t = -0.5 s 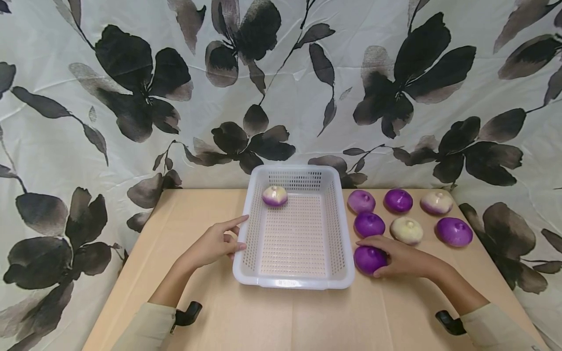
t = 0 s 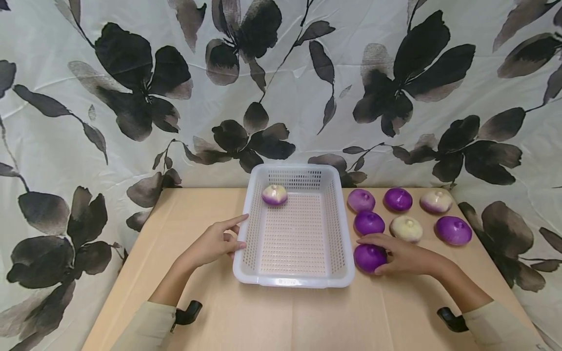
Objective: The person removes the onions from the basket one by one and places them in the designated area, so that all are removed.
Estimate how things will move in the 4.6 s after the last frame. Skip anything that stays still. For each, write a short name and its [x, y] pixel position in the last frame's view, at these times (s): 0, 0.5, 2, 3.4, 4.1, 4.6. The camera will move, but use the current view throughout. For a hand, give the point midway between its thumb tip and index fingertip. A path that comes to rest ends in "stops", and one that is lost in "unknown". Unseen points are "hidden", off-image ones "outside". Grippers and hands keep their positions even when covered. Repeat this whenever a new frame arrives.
cream and purple onion: [274, 195] [274, 195] [274, 195] [274, 197] [282, 182] [290, 168]
right hand: [365, 258] [369, 241] [285, 184] [270, 195] [279, 178] [286, 166]

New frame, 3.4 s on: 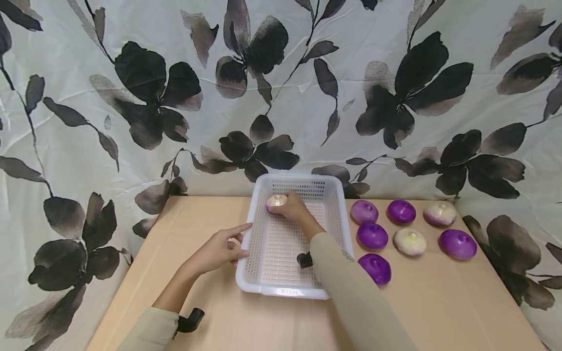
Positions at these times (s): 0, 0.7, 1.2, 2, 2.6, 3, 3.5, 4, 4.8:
cream and purple onion: [278, 205] [286, 190] [294, 177] [349, 186] [384, 221] [403, 239] [420, 269] [420, 275] [419, 276]
right hand: [274, 203] [283, 187] [291, 175] [345, 183] [382, 220] [401, 239] [419, 268] [420, 272] [419, 274]

